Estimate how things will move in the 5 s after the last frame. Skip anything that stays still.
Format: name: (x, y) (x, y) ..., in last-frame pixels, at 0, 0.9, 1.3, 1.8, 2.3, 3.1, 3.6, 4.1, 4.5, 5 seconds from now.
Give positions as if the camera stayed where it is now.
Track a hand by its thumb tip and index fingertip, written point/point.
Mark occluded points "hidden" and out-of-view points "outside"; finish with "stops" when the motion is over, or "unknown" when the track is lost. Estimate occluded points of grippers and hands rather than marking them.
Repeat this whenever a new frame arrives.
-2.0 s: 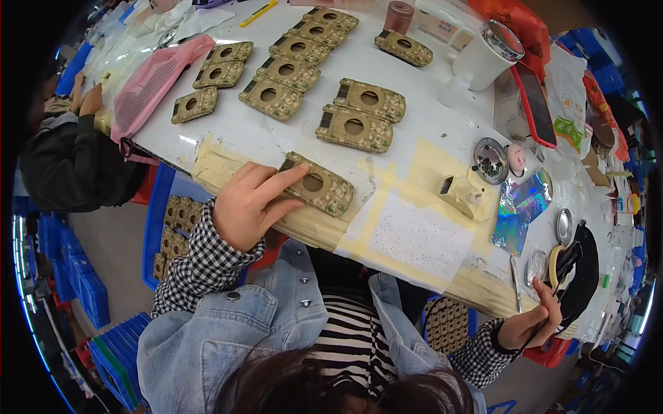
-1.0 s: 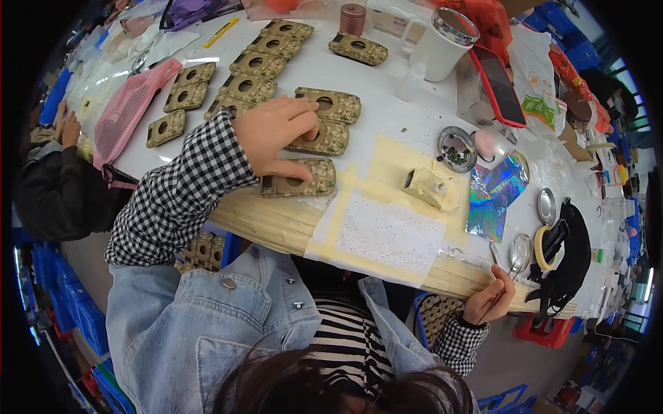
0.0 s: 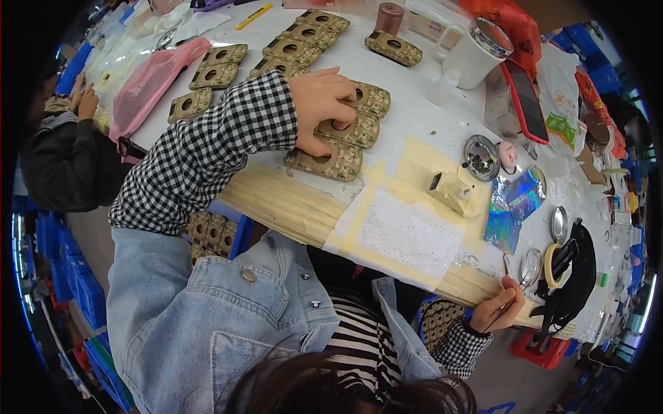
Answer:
camouflage toy tank hull: (325, 158) (218, 284) (169, 271) hidden hidden hidden hidden hidden hidden hidden
camouflage toy tank hull: (347, 127) (255, 266) (178, 246) hidden hidden hidden hidden hidden hidden hidden
camouflage toy tank hull: (363, 97) (283, 254) (184, 224) hidden hidden hidden hidden hidden hidden hidden
camouflage toy tank hull: (190, 105) (190, 105) (190, 105) (190, 105) (190, 105) (193, 104) (210, 134) (364, 92) (367, 71) (365, 69)
black tweezers: (501, 312) (506, 306) (507, 308) (507, 307) (507, 305) (504, 311) (504, 311) (504, 310) (504, 309) (482, 313)
left hand: (319, 145)/(329, 122) (220, 290)/(236, 269) (173, 256)/(170, 246) (239, 197)/(223, 173) (241, 200)/(224, 178) (191, 123)/(183, 91) (203, 160)/(198, 123) (343, 94)/(360, 65) (352, 80)/(369, 49) (333, 296)/(346, 283)
right hand: (513, 291)/(513, 281) (517, 284)/(516, 275) (518, 285)/(517, 276) (519, 284)/(519, 277) (517, 287)/(517, 278) (519, 289)/(517, 280) (519, 289)/(518, 280) (519, 290)/(517, 282) (517, 291)/(515, 282) (490, 291)/(493, 278)

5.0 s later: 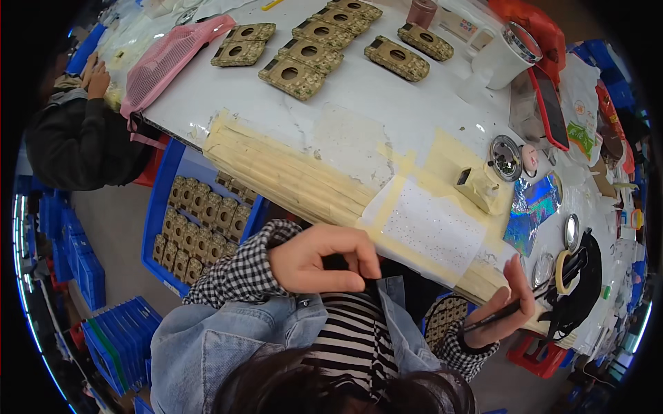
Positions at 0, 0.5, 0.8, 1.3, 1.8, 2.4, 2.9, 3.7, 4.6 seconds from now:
black tweezers: (502, 312) (439, 295) (426, 293) (418, 309) (426, 306) stops
silver craft knife: (522, 271) (522, 271) (522, 271) (522, 271) (502, 299) (470, 297) (470, 294) stops
left hand: (359, 287)/(372, 274) (417, 313)/(422, 314) (421, 292)/(413, 320) (425, 297)/(411, 324) (431, 295)/(421, 318) unknown
right hand: (512, 290)/(515, 277) (420, 308)/(424, 275) (469, 335)/(515, 304) (525, 284)/(530, 278) (505, 308)/(509, 294) (473, 315)/(479, 297) (471, 313)/(477, 293) (473, 313)/(480, 293) (467, 309)/(472, 291)

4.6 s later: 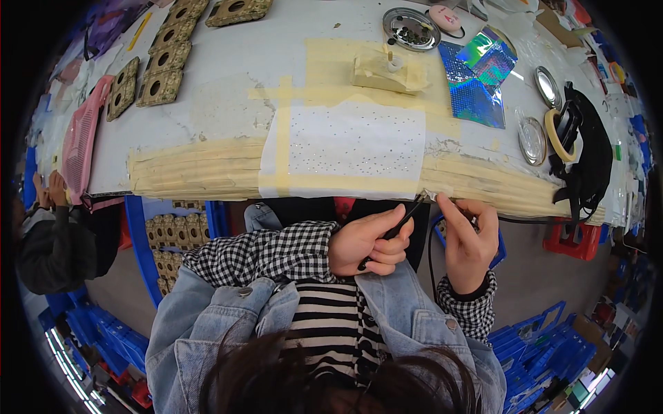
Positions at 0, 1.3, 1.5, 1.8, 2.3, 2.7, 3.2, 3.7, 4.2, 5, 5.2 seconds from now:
camouflage toy tank hull: (160, 89) (160, 89) (160, 89) (160, 89) (160, 89) (160, 89) (160, 89) (160, 89) (166, 96) (248, 2) outside
black tweezers: (394, 231) (400, 249) (398, 252) (397, 254) (390, 243) (397, 246) (509, 236) (520, 248) (521, 241) (515, 177) (487, 108)
silver craft knife: (439, 200) (462, 238) (461, 238) (456, 235) (501, 154) (505, 150) stops
left hand: (400, 204)/(403, 238) (412, 227)/(395, 262) (412, 230)/(390, 265) (411, 231)/(387, 266) (401, 217)/(413, 261) (395, 202)/(414, 220) (263, 191)/(272, 141) (158, 114)/(151, 92) (164, 115)/(148, 89) outside outside
right hand: (453, 218)/(445, 195) (442, 221)/(438, 221) (440, 219)/(438, 223) (464, 204)/(465, 215) (512, 157)/(518, 152) (379, 271)/(392, 257) (502, 256)/(513, 199) (529, 230)/(532, 208) (530, 216)/(526, 203) (480, 126)/(497, 109) (441, 57)/(442, 40)

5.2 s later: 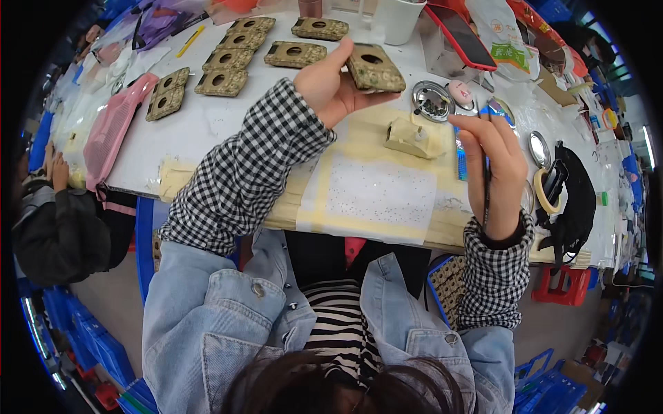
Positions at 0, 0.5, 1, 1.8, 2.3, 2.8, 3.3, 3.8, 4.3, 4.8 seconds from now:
camouflage toy tank hull: (374, 67) (370, 93) (394, 116) (394, 120) (394, 120) (383, 105) (371, 91) (374, 92) stops
black tweezers: (487, 176) (447, 158) (485, 162) (461, 163) (461, 162) (470, 164) (472, 198) (424, 208) (416, 208) (415, 208)
small glue applicator stick: hidden (420, 127) (441, 118) (428, 126) (427, 126) (440, 133) (424, 138) stops
left hand: (344, 39)/(375, 52) (351, 60)/(379, 79) (370, 69)/(400, 81) (372, 74)/(403, 89) (372, 74)/(403, 89) (360, 66)/(390, 78) (350, 60)/(375, 69) stops
right hand: (459, 137)/(462, 124) (427, 138)/(437, 127) (452, 128)/(458, 117) (427, 126)/(437, 121) (429, 126)/(439, 121) (451, 133)/(460, 132) (467, 192)/(468, 150) (390, 211)/(390, 201) (384, 208)/(385, 201) (385, 208)/(384, 201)

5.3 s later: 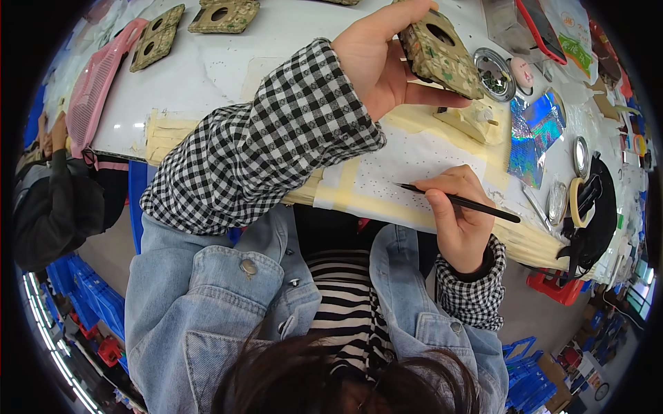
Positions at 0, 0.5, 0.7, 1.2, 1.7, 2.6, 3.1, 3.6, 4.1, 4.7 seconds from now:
camouflage toy tank hull: (441, 51) (441, 50) (440, 50) (439, 50) (439, 50) (439, 50) (455, 66) stops
black tweezers: (461, 202) (460, 202) (461, 202) (462, 201) (460, 202) (471, 202) (570, 201) (555, 181) (553, 176) (551, 176)
left hand: (416, 0)/(446, 18) outside/(446, 19) outside/(445, 18) outside/(444, 19) outside/(444, 19) outside/(451, 20) (437, 11)/(448, 18) (455, 22)/(443, 17) stops
right hand: (424, 192)/(425, 184) (424, 192)/(425, 184) (424, 193)/(425, 184) (425, 193)/(426, 184) (423, 193)/(424, 184) (445, 189)/(439, 183) (568, 183)/(544, 155) (531, 151)/(526, 126) (525, 141)/(523, 121) (522, 143)/(523, 122)

